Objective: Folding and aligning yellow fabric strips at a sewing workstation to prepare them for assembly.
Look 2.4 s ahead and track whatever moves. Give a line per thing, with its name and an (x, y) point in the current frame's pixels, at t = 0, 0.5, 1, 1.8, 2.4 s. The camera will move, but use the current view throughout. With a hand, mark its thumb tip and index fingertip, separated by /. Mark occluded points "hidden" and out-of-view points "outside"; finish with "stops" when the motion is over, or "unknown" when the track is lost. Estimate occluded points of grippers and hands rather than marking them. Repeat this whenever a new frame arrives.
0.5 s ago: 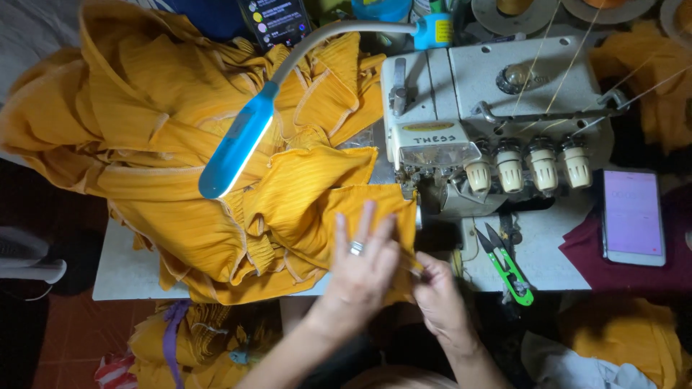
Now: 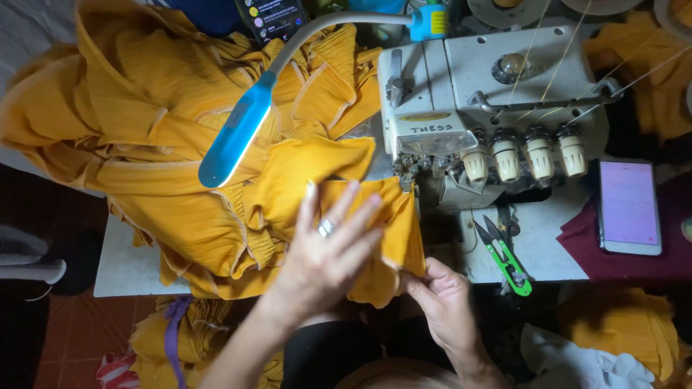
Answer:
yellow ribbed fabric piece: (370, 216) (366, 215) (366, 211) (360, 223) (348, 219)
left hand: (373, 244)/(382, 231) (399, 272)/(402, 266) (405, 257)/(394, 258) (372, 275)/(347, 248) (294, 223)/(301, 241)
right hand: (400, 276)/(399, 272) (409, 282)/(405, 269) (414, 283)/(409, 271) (419, 264)/(412, 273) (410, 264)/(402, 273)

